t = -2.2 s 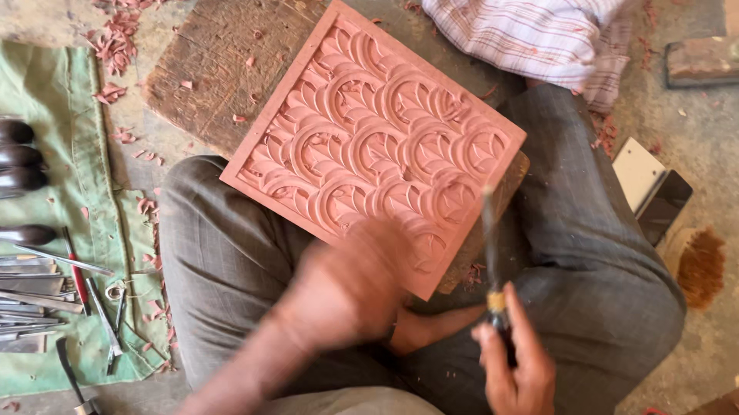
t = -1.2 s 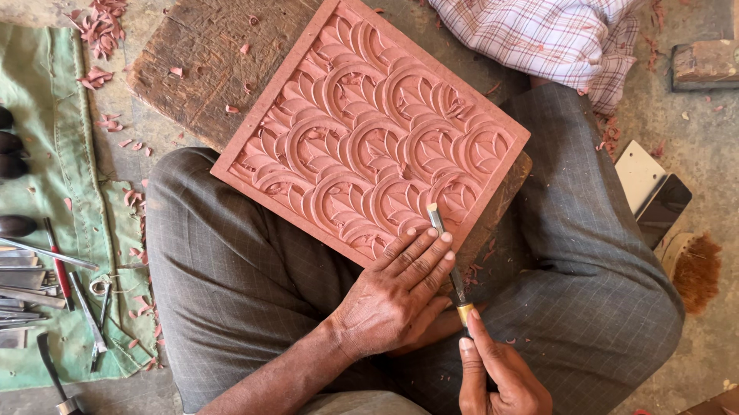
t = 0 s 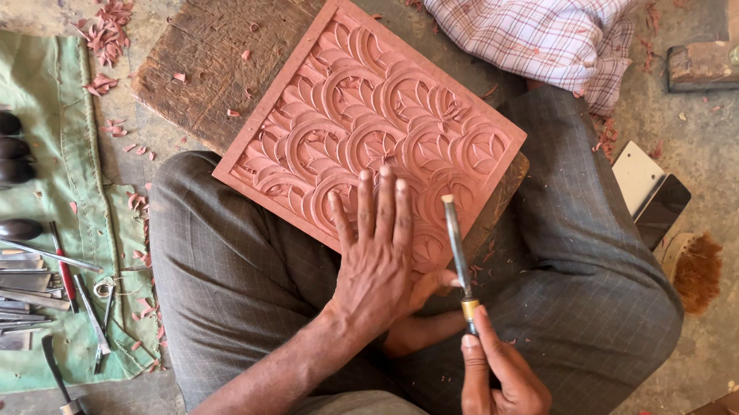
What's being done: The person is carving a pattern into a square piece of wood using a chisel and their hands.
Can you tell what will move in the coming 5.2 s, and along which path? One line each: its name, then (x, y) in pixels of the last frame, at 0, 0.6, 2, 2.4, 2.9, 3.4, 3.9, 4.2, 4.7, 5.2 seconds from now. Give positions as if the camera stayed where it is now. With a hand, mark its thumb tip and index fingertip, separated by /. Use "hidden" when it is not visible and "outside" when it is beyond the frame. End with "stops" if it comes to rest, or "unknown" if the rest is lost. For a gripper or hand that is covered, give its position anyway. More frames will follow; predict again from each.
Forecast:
chisel with brass ferrule: (470, 307) (457, 301) (463, 298) (464, 296) (466, 283) (529, 277) (484, 304) (488, 295) (495, 288) (494, 284)
left hand: (457, 280)/(404, 187) (439, 287)/(444, 238) (448, 293)/(448, 226) (445, 290)/(448, 225) (451, 296)/(449, 217) (454, 297)/(449, 212) (454, 314)/(454, 235) (447, 311)/(448, 237) (451, 312)/(446, 232) (455, 318)/(446, 229)
right hand: (468, 337)/(481, 311) (457, 332)/(464, 303) (462, 331)/(475, 303) (461, 326)/(472, 299) (464, 312)/(479, 286) (519, 316)/(539, 287) (488, 334)/(498, 304) (498, 323)/(506, 292) (508, 316)/(511, 285) (508, 313)/(511, 281)

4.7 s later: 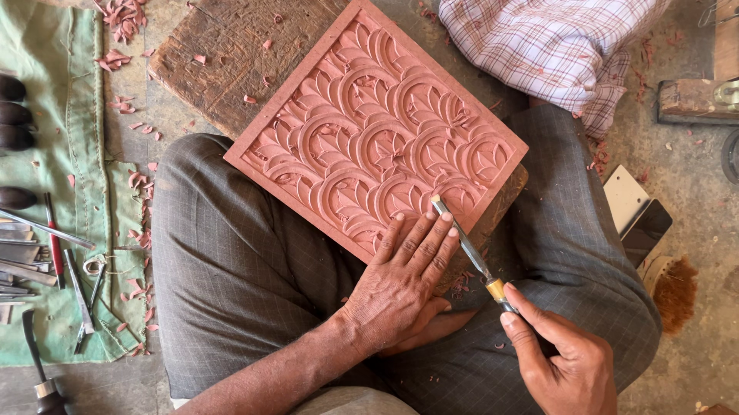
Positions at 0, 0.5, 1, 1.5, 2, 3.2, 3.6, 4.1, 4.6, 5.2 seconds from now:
carved square wooden panel: (376, 146) (376, 146) (376, 146) (376, 146) (376, 146) (376, 146) (376, 146) (373, 151) (371, 130) (369, 105)
chisel with brass ferrule: (495, 288) (495, 285) (498, 277) (566, 267) (514, 306) (499, 302) (493, 324) (468, 338) (519, 265) (451, 247)
left hand: (451, 310)/(453, 231) (454, 315)/(452, 228) (461, 319)/(451, 222) (454, 310)/(441, 212) (474, 313)/(438, 202) (439, 349)/(444, 322) (343, 296)/(290, 230) (396, 305)/(320, 220) (277, 192)/(251, 168) (260, 134)/(243, 118)
right hand: (507, 316)/(511, 286) (507, 314)/(511, 283) (512, 304)/(514, 273) (567, 306)/(575, 271) (522, 339)/(528, 309) (502, 336)/(515, 305) (488, 359)/(505, 323) (478, 367)/(479, 337) (496, 284)/(495, 277) (434, 262)/(433, 251)

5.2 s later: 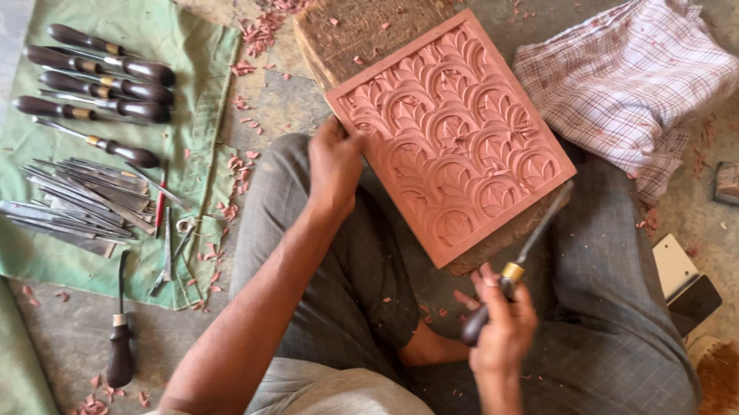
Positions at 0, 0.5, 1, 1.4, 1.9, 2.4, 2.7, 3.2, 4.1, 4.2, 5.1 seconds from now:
chisel with brass ferrule: (513, 272) (489, 332) (490, 335) (487, 336) (488, 338) (483, 335) (477, 331) (485, 339) (479, 332) (486, 338) (486, 339)
left hand: (368, 134)/(356, 120) (449, 285)/(393, 203) (447, 279)/(390, 197) unknown
right hand: (493, 282)/(493, 273) (492, 358)/(501, 319) (499, 361)/(497, 324) (499, 360)/(494, 322) (499, 360)/(493, 324) (492, 357)/(489, 321) (484, 350)/(483, 315) (494, 360)/(494, 325) (489, 354)/(486, 318) (496, 357)/(491, 322) (495, 360)/(490, 325)

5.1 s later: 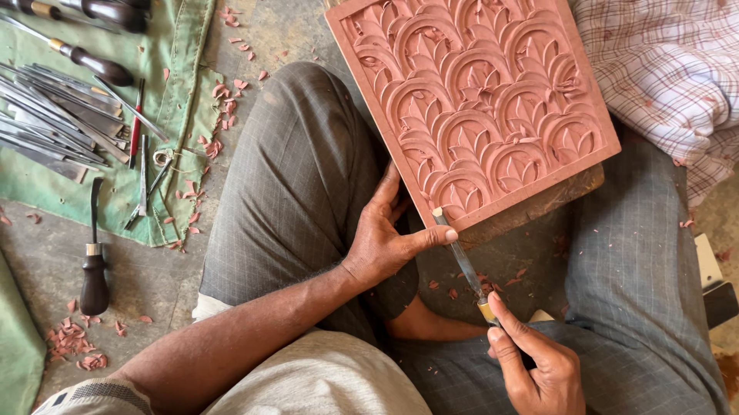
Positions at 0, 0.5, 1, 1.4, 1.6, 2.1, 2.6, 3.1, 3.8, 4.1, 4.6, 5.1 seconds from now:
chisel with brass ferrule: (487, 310) (477, 305) (485, 303) (475, 310) (476, 310) (471, 308) (470, 313) (477, 316) (481, 291) (469, 316) (474, 317) (476, 291)
left hand: (452, 238)/(410, 149) (449, 232)/(409, 148) (410, 181)/(407, 150) (451, 236)/(411, 147) (450, 234)/(411, 149) (448, 228)/(414, 150) (427, 200)/(414, 152) (453, 238)/(420, 152) (447, 213)/(409, 153) (451, 239)/(419, 152) (450, 239)/(425, 155) (450, 219)/(421, 147)
right hand: (493, 333)/(494, 297) (480, 325)/(487, 289) (487, 324)/(495, 289) (479, 334)/(485, 299) (479, 334)/(485, 298) (471, 332)/(480, 296) (471, 338)/(482, 303) (479, 344)/(486, 307) (477, 320)/(490, 284) (470, 342)/(480, 305) (476, 345)/(485, 309) (468, 320)/(487, 284)

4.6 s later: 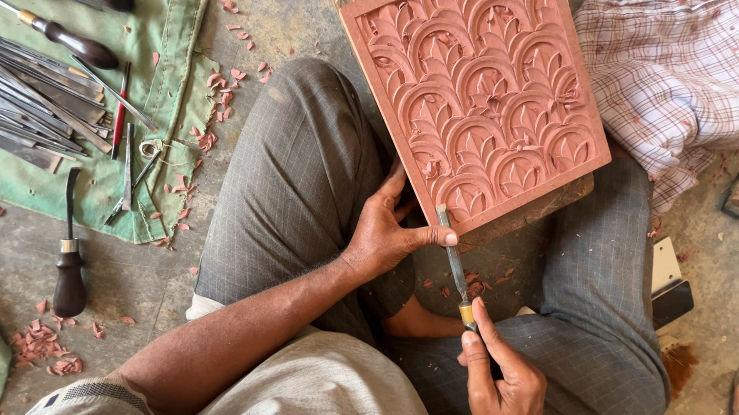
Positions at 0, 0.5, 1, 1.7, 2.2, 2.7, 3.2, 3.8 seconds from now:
chisel with brass ferrule: (466, 311) (472, 288) (460, 314) (455, 298) (464, 309) (464, 314) (465, 315) (458, 307)
left hand: (453, 240)/(426, 156) (453, 220)/(422, 148) (452, 241)/(427, 156) (458, 218)/(431, 153) (441, 200)/(435, 158) (452, 236)/(425, 151) (453, 235)/(425, 152) (451, 222)/(429, 154)
right hand: (469, 338)/(477, 304) (466, 315)/(483, 282) (459, 340)/(469, 306) (452, 320)/(468, 287) (463, 336)/(476, 302) (465, 340)/(476, 308) (465, 341)/(475, 308) (453, 330)/(468, 297)

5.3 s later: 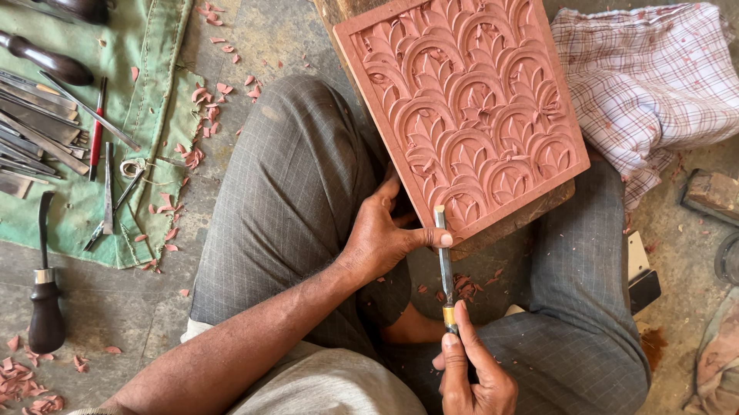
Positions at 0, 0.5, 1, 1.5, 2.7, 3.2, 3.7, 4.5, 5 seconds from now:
chisel with brass ferrule: (449, 314) (446, 308) (490, 298) (440, 310) (453, 301) (440, 305) stops
left hand: (449, 239)/(427, 173) (449, 232)/(429, 175) (446, 207)/(424, 180) (450, 237)/(428, 172) (438, 166)/(421, 161) (457, 228)/(426, 159) (458, 225)/(425, 160) (434, 171)/(422, 170) (459, 228)/(426, 158)
right hand: (447, 339)/(457, 307) (443, 334)/(454, 300) (476, 324)/(493, 290) (437, 336)/(449, 303) (451, 328)/(466, 291) (436, 331)/(449, 299) (439, 324)/(450, 290) (446, 328)/(461, 295) (441, 331)/(452, 295)

